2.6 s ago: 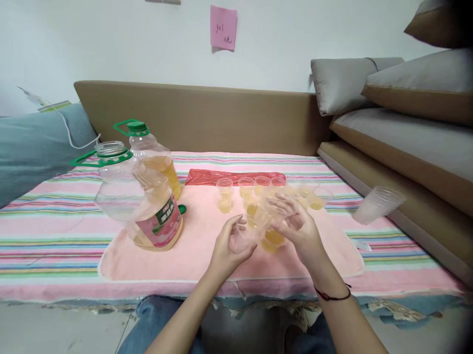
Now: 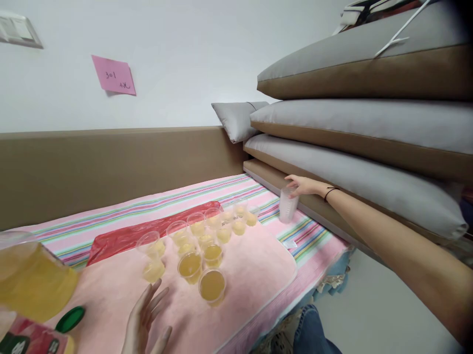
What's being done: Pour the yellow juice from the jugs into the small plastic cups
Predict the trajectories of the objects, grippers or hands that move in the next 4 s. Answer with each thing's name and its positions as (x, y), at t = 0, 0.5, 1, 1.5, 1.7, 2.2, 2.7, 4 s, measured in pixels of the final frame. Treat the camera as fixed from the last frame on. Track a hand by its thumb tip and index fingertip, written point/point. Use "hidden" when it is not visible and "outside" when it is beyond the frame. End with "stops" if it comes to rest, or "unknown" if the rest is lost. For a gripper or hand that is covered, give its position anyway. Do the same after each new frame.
plastic cup of yellow juice: (213, 288) (213, 288) (214, 302) (207, 312) (180, 320) outside outside outside
left hand: (167, 318)/(150, 286) (156, 330)/(140, 301) outside outside outside outside outside outside
right hand: (289, 197)/(282, 180) (243, 296)/(239, 261) (201, 313)/(216, 279) (188, 328)/(209, 283) (153, 350)/(184, 286) outside unknown

